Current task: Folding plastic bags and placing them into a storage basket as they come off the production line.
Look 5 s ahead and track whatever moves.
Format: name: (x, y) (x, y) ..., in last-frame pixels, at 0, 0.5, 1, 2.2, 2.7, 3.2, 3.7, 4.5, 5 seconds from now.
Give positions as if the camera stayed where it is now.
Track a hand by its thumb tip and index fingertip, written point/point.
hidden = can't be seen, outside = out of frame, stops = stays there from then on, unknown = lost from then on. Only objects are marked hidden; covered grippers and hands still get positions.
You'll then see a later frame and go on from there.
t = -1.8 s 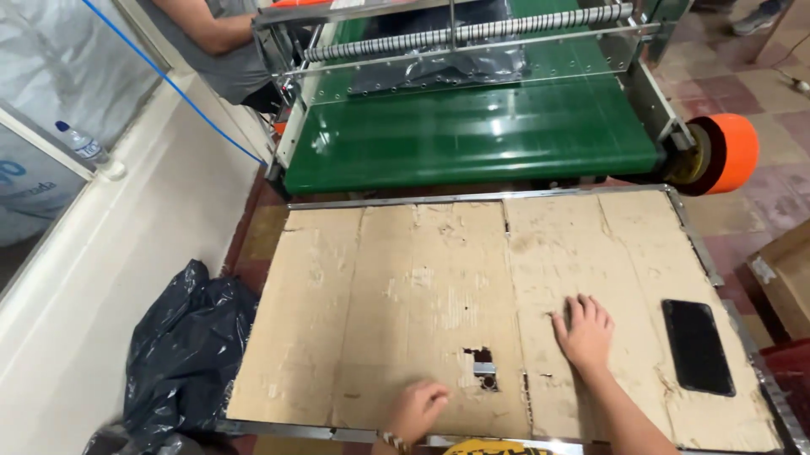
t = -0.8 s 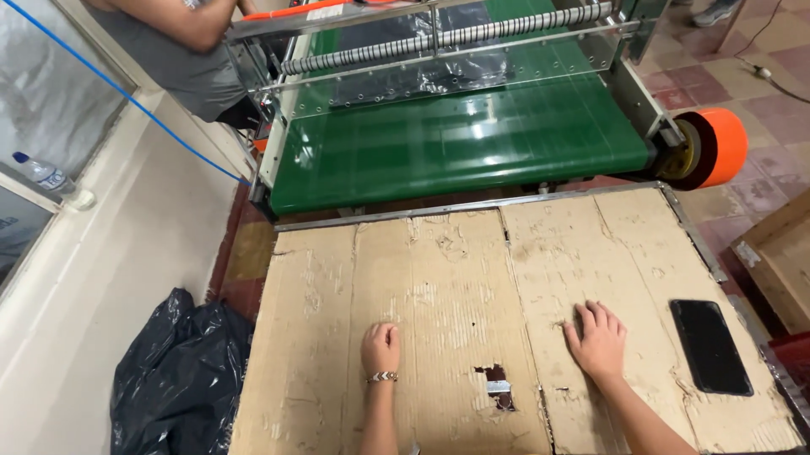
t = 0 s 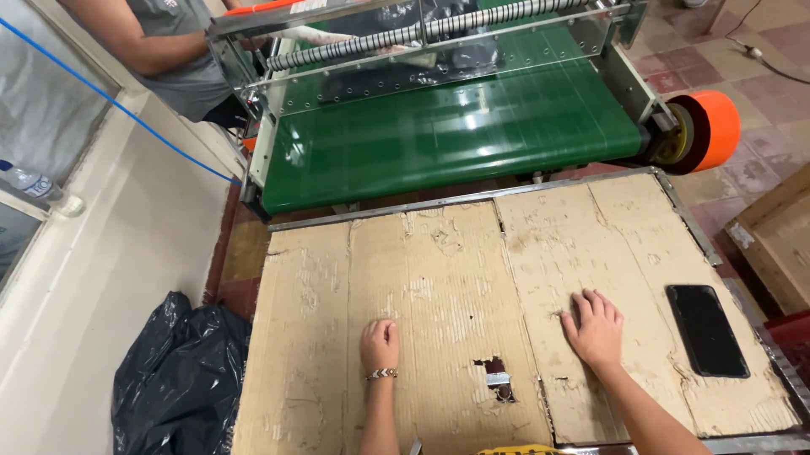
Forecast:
black plastic bag stack: (408, 51) (408, 51) (408, 51) (408, 51) (444, 137) (443, 288) (452, 233) (467, 255) (456, 271)
left hand: (390, 324)/(393, 326) (390, 325)/(393, 327) (392, 326)/(392, 328) (400, 203)/(414, 205) (394, 252)/(401, 246) unknown
right hand: (563, 313)/(573, 294) (562, 312)/(573, 295) (562, 315)/(573, 297) (564, 316)/(576, 295) (569, 295)/(586, 272) (636, 374)/(631, 371) (585, 246)/(591, 245) (610, 345)/(629, 343) (629, 324)/(637, 326)

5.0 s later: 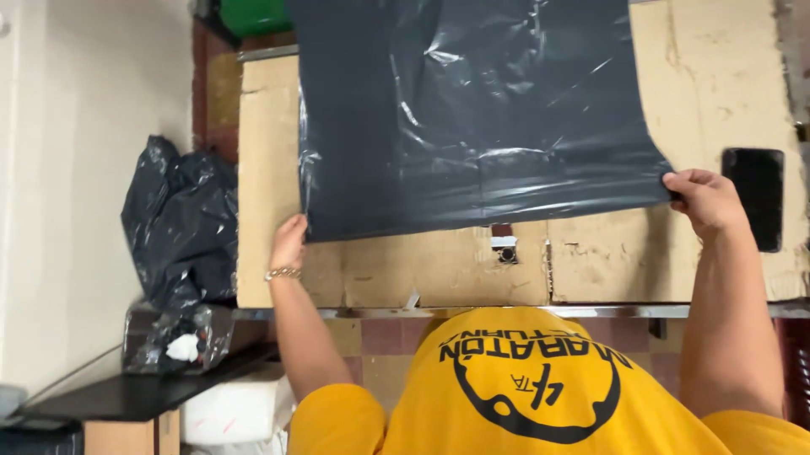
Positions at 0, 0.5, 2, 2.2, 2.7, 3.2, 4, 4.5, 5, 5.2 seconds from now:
black plastic bag stack: (475, 95) (478, 88) (480, 106) (481, 119) (490, 115) (504, 89) (477, 89) (484, 86) (489, 116) (492, 110)
left hand: (305, 217)/(309, 221) (313, 233)/(309, 239) (312, 259)/(310, 265) (318, 282)/(318, 288) (455, 270)/(440, 236) (406, 208)/(383, 176) (409, 68)/(408, 61) (298, 59)/(358, 68) (317, 119)/(313, 117) (319, 130)/(310, 118)
right hand: (660, 177)/(669, 180) (682, 174)/(701, 158) (667, 216)/(675, 213) (654, 242)/(662, 239) (627, 248)/(657, 218) (555, 177)/(586, 139) outside (613, 46)/(613, 39) (615, 93)/(614, 85) (621, 98)/(618, 91)

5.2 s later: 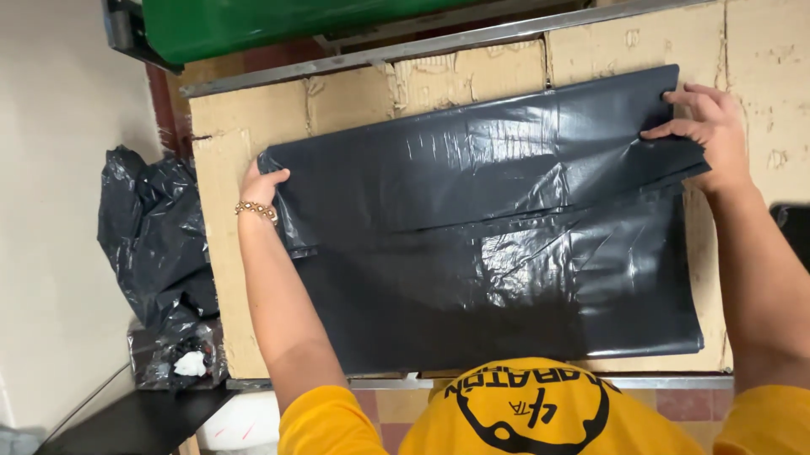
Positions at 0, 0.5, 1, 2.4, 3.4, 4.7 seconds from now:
black plastic bag stack: (494, 234) (495, 233) (507, 228) (490, 286) (490, 289) (576, 290)
left hand: (290, 173)/(278, 156) (372, 142)/(345, 111) (267, 158)/(273, 148) (363, 293)/(328, 273) (408, 367)/(396, 363) (545, 229)/(532, 212)
right hand: (652, 141)/(647, 132) (544, 139)/(552, 84) (676, 77)/(688, 66) (560, 294)/(605, 248) (416, 364)/(411, 329) (589, 344)/(595, 325)

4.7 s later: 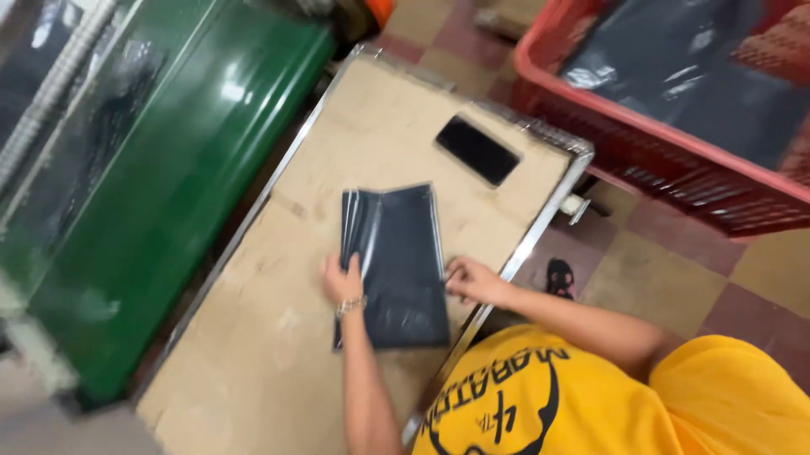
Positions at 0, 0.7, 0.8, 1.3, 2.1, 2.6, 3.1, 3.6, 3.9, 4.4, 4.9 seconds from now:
black plastic bag stack: (392, 268) outside outside (669, 36) (668, 30) (686, 25) hidden hidden hidden hidden hidden
left hand: (357, 257)/(343, 257) outside (589, 7)/outside (550, 87)/(543, 78) (666, 101)/(641, 89) (530, 234)/(523, 249) (390, 365)/(393, 399) (310, 355)/(314, 374) (305, 354)/(311, 374) (306, 354)/(311, 372) (282, 309)/(289, 318)
right hand: (447, 285)/(448, 271) outside outside (729, 8)/(738, 3) (727, 14)/(746, 3) (578, 43)/(569, 43) (376, 255)/(369, 232) stops

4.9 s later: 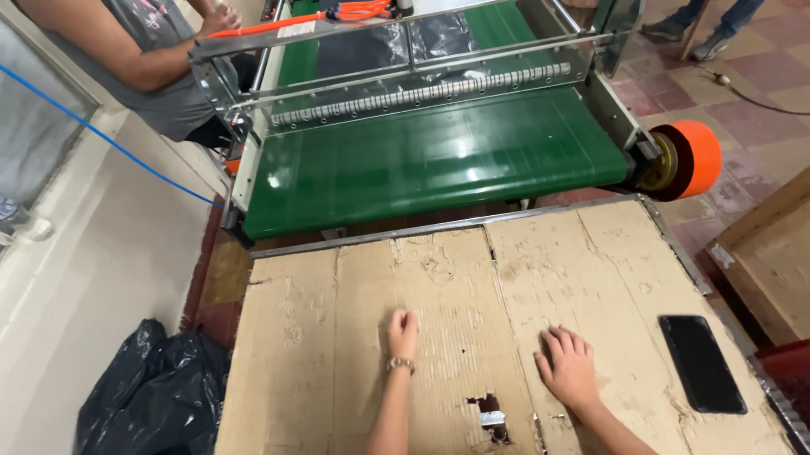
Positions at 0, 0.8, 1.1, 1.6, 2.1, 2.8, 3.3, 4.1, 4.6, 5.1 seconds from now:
black plastic bag stack: (395, 53) (395, 53) (416, 168) (418, 302) (474, 369) (445, 291) (443, 283) (443, 294) (466, 317) (473, 326)
left hand: (414, 312)/(411, 323) (391, 222)/(406, 223) (381, 250)/(391, 252) (361, 340)/(358, 344) (300, 318)/(299, 329) (293, 426)/(287, 441) (307, 429)/(305, 444) (291, 440)/(292, 446) outside outside/(458, 424)
right hand: (536, 353)/(543, 332) (538, 354)/(544, 332) (554, 344)/(552, 332) (595, 332)/(596, 304) outside (609, 353)/(596, 345) (607, 350)/(606, 346) (610, 381)/(617, 382) (645, 423)/(659, 432) outside/(485, 429)

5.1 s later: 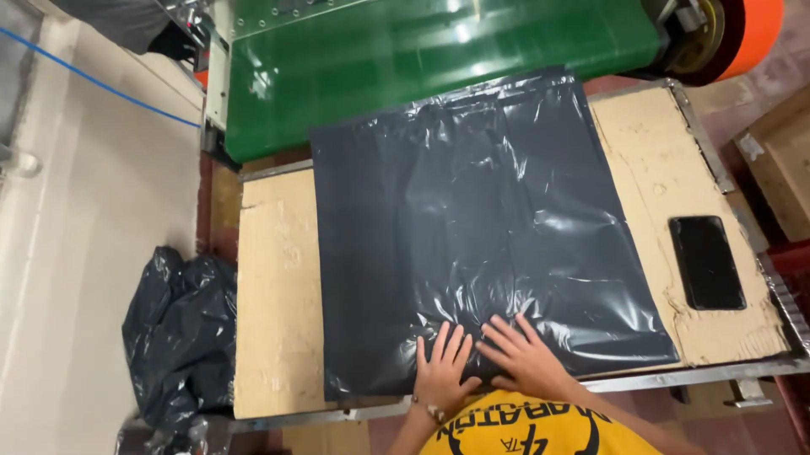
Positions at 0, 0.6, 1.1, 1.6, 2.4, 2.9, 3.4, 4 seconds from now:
black plastic bag stack: (475, 240) (469, 236) (462, 229) (468, 231) (479, 272) (462, 265) (465, 273) (442, 287)
left hand: (476, 377)/(461, 332) (415, 235)/(394, 207) (453, 205)/(443, 177) (358, 159)/(390, 163) (340, 233)/(334, 219) (441, 235)/(421, 203) (336, 201)/(342, 195) (342, 355)/(345, 362)
right hand: (499, 376)/(486, 335) (506, 214)/(519, 181) (539, 110)/(578, 92) (571, 117)/(571, 98) (605, 207)/(597, 204) (477, 240)/(473, 207) (579, 161)/(575, 154) (638, 317)/(637, 312)

